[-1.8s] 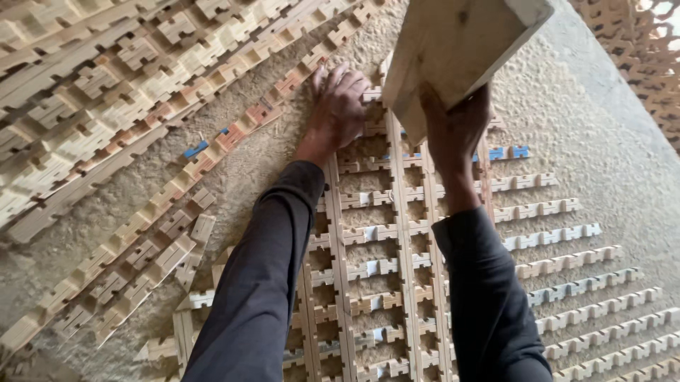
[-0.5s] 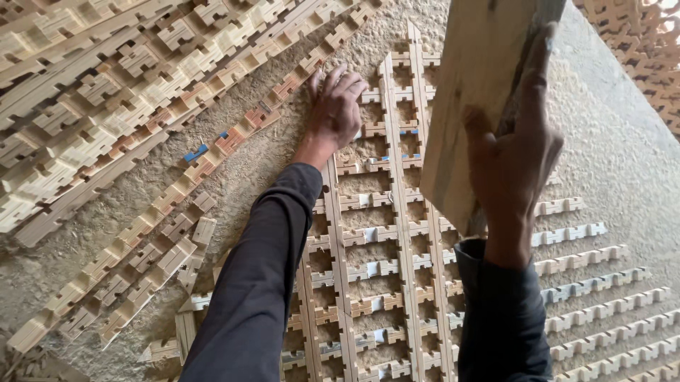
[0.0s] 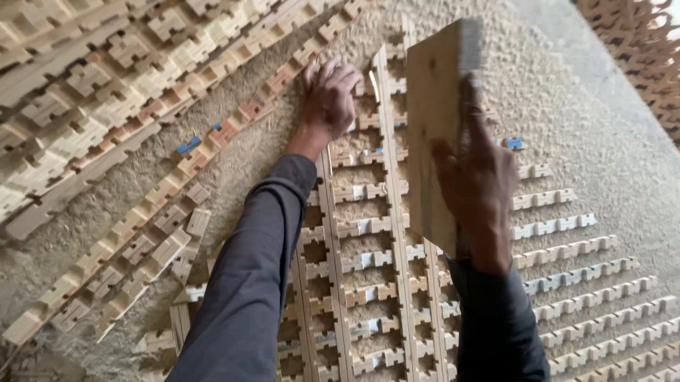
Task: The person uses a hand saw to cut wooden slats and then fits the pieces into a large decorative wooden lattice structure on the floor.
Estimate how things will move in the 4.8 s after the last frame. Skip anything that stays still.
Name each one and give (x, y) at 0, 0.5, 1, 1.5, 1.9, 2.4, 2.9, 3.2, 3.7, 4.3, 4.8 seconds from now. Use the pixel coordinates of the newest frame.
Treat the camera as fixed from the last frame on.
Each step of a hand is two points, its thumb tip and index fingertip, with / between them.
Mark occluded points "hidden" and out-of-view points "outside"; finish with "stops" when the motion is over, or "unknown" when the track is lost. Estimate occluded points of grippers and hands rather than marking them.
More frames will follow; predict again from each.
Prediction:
flat wooden block: (441, 138) (412, 153) (413, 155) (416, 157) (416, 190) (471, 308) (428, 343) (472, 379) (468, 367) (433, 338) (420, 287)
thin wood splinter: (374, 85) (374, 85) (380, 85) (289, 205) (189, 336) outside outside outside outside outside outside
left hand: (346, 88)/(358, 82) (361, 76)/(366, 74) (366, 71)/(355, 78) (281, 178)/(278, 186) (193, 337)/(190, 327) outside outside outside outside outside outside
right hand: (426, 138)/(459, 83) (406, 152)/(432, 101) (413, 156)/(431, 102) (416, 159)/(433, 105) (421, 186)/(434, 139) (470, 307)/(503, 271) (433, 333)/(450, 298) (460, 372)/(498, 353) (464, 355)/(495, 342) (433, 362)/(459, 333) (432, 322)/(443, 281)

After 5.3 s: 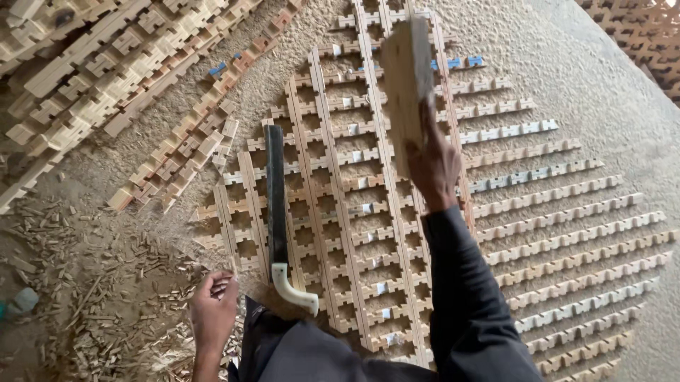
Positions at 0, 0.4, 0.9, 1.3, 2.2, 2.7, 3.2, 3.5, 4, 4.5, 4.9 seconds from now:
flat wooden block: (409, 95) (375, 54) (381, 52) (403, 23) (419, 254) (475, 305) (429, 214) (406, 230) (424, 272) (422, 320) (371, 301)
thin wood splinter: (234, 267) (209, 284) (221, 272) (212, 277) (221, 281) (246, 317) (193, 361) hidden hidden hidden hidden
left hand: (234, 282)/(233, 276) (215, 293)/(211, 289) (222, 281)/(220, 279) (216, 291)/(213, 289) (223, 295)/(222, 290) (246, 330)/(244, 323) (198, 374)/(198, 371) outside outside (203, 378)/(201, 377) outside
right hand: (417, 139)/(432, 100) (392, 84)/(389, 33) (400, 90)/(395, 38) (407, 70)/(420, 16) (425, 288)/(446, 257) (470, 346)/(502, 342) (430, 263)/(449, 249) (423, 262)/(428, 234) (436, 310)/(451, 289) (431, 363)/(440, 346) (374, 339)/(404, 305)

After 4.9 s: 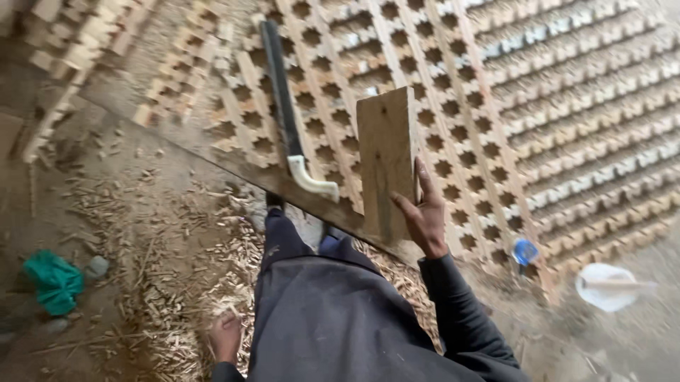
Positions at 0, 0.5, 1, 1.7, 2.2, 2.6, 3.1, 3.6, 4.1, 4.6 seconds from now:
flat wooden block: (386, 164) (279, 102) (243, 96) stops
hand saw with white handle: (287, 117) (287, 117) (287, 117) (298, 124) (348, 72) (411, 70) (387, 123) (312, 104) (292, 99) (292, 99)
longer notched wooden slat: (188, 76) (188, 76) (188, 76) (198, 65) (213, 98) (277, 134) (234, 138) (211, 128) (218, 138) (321, 206)
left hand: (238, 316)/(235, 315) (180, 264)/(172, 259) (173, 107)/(168, 96) (200, 135)/(196, 122) (216, 147)/(215, 143) (230, 165)/(233, 149) (173, 148)/(184, 137) (156, 92)/(161, 86) (185, 94)/(186, 103) (291, 168)/(292, 176)
right hand: (393, 195)/(418, 159) (277, 125)/(306, 83) (235, 107)/(259, 89) (298, 180)/(311, 168) (364, 141)/(366, 134) (387, 151)/(395, 154) (363, 223)/(360, 214) (298, 167)/(315, 167) (261, 183)/(270, 167) (349, 259)/(357, 246)

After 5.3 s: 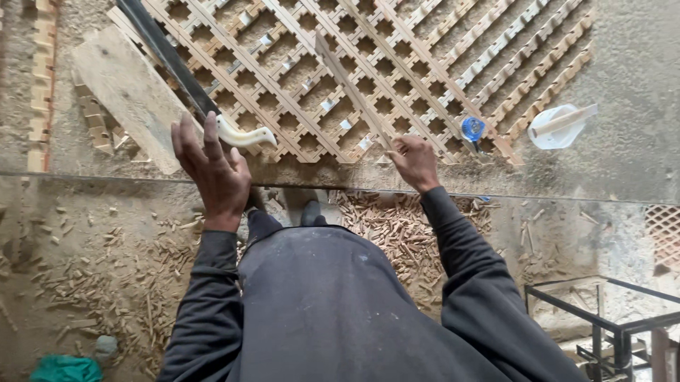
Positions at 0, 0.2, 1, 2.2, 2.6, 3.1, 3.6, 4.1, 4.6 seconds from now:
flat wooden block: (132, 98) (132, 98) (132, 98) (128, 86) (128, 90) (318, 85) (323, 91) (327, 94) (331, 98)
longer notched wooden slat: (355, 93) (344, 98) (326, 97) (312, 81) stops
left hand: (231, 150)/(212, 112) (248, 151)/(235, 116) (332, 143)/(345, 116) (199, 102)/(123, 100) (181, 99)/(100, 103) (326, 130)/(292, 80) (311, 129)/(290, 104) (312, 130)/(289, 107) (305, 118)/(289, 106)
right hand: (387, 155)/(392, 146) (382, 156)/(385, 147) (370, 151)/(366, 145) (298, 140)/(300, 126) (206, 127)/(207, 106) (316, 89)/(342, 52) (334, 106)/(316, 64) (337, 111)/(318, 70) (344, 116)/(328, 77)

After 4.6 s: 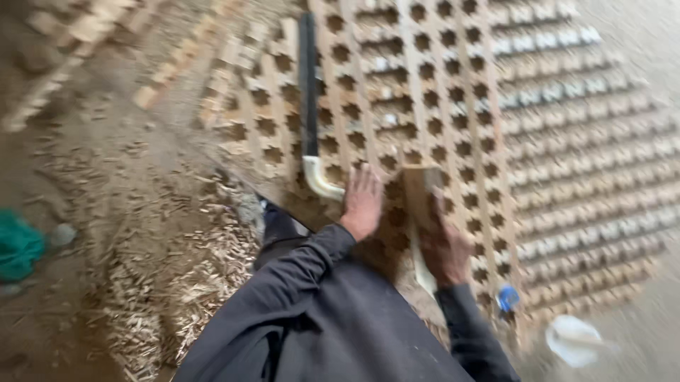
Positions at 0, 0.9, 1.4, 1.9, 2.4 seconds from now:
flat wooden block: (424, 218) (362, 170) (355, 176) (358, 165) (358, 165)
short notched wooden slat: (220, 82) (224, 55) (336, 130) (354, 182) (347, 174)
left hand: (382, 198)/(375, 177) (232, 86)/(221, 84) (326, 151)/(323, 132) (348, 178)/(361, 175) (288, 186)/(288, 164)
right hand: (420, 230)/(431, 196) (366, 159)/(380, 141) (370, 177)/(376, 166) (412, 187)/(412, 202) (346, 206)/(366, 195)

